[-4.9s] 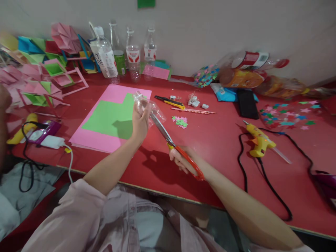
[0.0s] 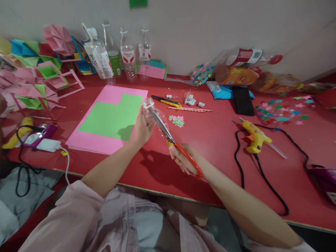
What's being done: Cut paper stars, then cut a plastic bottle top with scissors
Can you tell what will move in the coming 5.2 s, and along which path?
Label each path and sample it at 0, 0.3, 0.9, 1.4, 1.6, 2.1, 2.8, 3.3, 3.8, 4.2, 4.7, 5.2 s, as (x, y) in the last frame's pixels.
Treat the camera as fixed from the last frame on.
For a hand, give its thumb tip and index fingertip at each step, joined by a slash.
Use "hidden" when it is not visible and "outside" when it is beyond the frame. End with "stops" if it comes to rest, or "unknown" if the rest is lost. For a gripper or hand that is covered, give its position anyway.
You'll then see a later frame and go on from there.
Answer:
clear plastic bottle top: (154, 115) (154, 115) (148, 110) (147, 111) (145, 111) (137, 109) (142, 110) (142, 110) (141, 110) (144, 110) stops
left hand: (153, 112)/(149, 104) (154, 113)/(150, 105) (152, 111)/(146, 104) (145, 106)/(147, 104) (146, 106)/(144, 105) (136, 98)/(137, 102) (141, 102)/(141, 105) (141, 102)/(140, 106) (140, 102)/(139, 105) (142, 101)/(140, 103) (142, 101)/(140, 102) (146, 102)/(143, 105)
right hand: (164, 145)/(173, 156) (164, 145)/(173, 156) (168, 137)/(174, 149) (166, 141)/(177, 150) (165, 143)/(176, 151) (165, 152)/(174, 158) (162, 151)/(172, 157) (162, 147)/(172, 156) (164, 146)/(173, 154) (162, 148)/(170, 156) (162, 147)/(172, 156) (163, 145)/(169, 157)

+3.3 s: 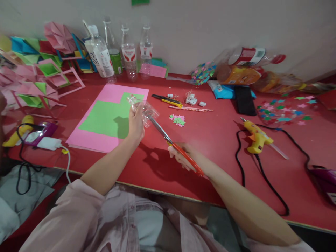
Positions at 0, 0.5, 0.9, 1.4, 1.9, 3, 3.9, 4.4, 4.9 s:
clear plastic bottle top: (143, 109) (142, 109) (145, 108) (144, 109) (146, 109) (149, 110) (151, 112) (151, 112) (153, 114)
left hand: (142, 101)/(142, 104) (141, 100)/(140, 104) (144, 100)/(141, 102) (143, 100)/(141, 101) (147, 101)/(144, 104) (151, 102)/(147, 105) (154, 105)/(148, 105) (153, 107)/(149, 105) (155, 110)/(153, 105)
right hand: (163, 146)/(173, 155) (165, 146)/(173, 153) (163, 147)/(171, 156) (163, 147)/(173, 155) (164, 145)/(170, 156) (164, 143)/(173, 155) (166, 142)/(172, 154) (165, 142)/(174, 153) (168, 141)/(174, 153)

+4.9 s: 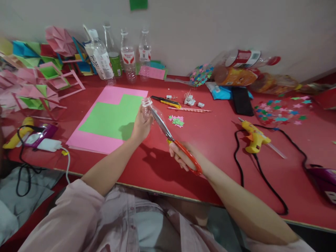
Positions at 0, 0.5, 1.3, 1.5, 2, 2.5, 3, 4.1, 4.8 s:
scissors with red and yellow handles: (173, 140) (174, 140) (173, 139) (173, 139) (172, 139) (179, 134) (183, 129) (180, 132) (178, 131)
clear plastic bottle top: (152, 115) (152, 114) (153, 115) (153, 115) (152, 115) (151, 113) (167, 123) (166, 125) (166, 125)
left hand: (154, 111)/(152, 106) (154, 110)/(151, 106) (155, 113)/(152, 106) (154, 113)/(152, 106) (156, 111)/(153, 106) (154, 110)/(149, 105) (169, 124)/(163, 114) (163, 122)/(166, 117) (166, 125)/(166, 119)
right hand: (167, 141)/(173, 154) (165, 142)/(173, 153) (164, 143)/(173, 152) (165, 142)/(173, 151) (165, 140)/(172, 153) (171, 136)/(176, 147) (173, 134)/(180, 138) (176, 136)/(183, 140) (174, 137)/(181, 141)

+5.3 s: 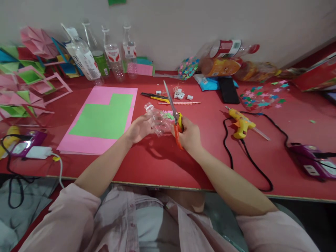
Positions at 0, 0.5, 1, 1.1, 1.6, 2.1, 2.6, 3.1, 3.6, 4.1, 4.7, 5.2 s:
scissors with red and yellow handles: (176, 120) (171, 123) (164, 131) (164, 129) (168, 125) (166, 137) stops
clear plastic bottle top: (159, 120) (156, 120) (153, 122) (153, 119) (137, 110) (127, 106) (126, 106) (126, 105) (126, 106) (133, 108) stops
left hand: (153, 117)/(158, 114) (154, 117)/(156, 114) (158, 115)/(156, 114) (156, 113)/(154, 112) (138, 102)/(136, 103) (126, 99)/(124, 100) (125, 97)/(124, 100) (124, 99)/(123, 100) (124, 99)/(123, 101) (130, 101)/(129, 103) stops
right hand: (171, 127)/(179, 129) (169, 129)/(177, 131) (163, 136)/(170, 135) (161, 134)/(172, 136) (159, 132)/(172, 135) (157, 146)/(172, 146) stops

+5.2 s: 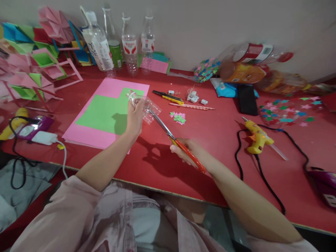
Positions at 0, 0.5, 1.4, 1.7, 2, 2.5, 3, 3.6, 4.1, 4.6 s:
clear plastic bottle top: (145, 106) (145, 105) (147, 105) (146, 105) (148, 106) (149, 106) (151, 108) (153, 111) stops
left hand: (143, 98)/(141, 99) (142, 97)/(141, 99) (146, 96)/(143, 99) (145, 96)/(142, 98) (148, 96)/(144, 99) (148, 97)/(145, 100) (152, 100)/(147, 101) (154, 104)/(150, 103) (155, 103)/(151, 102) (155, 106)/(151, 103)
right hand: (166, 148)/(178, 153) (167, 142)/(178, 152) stops

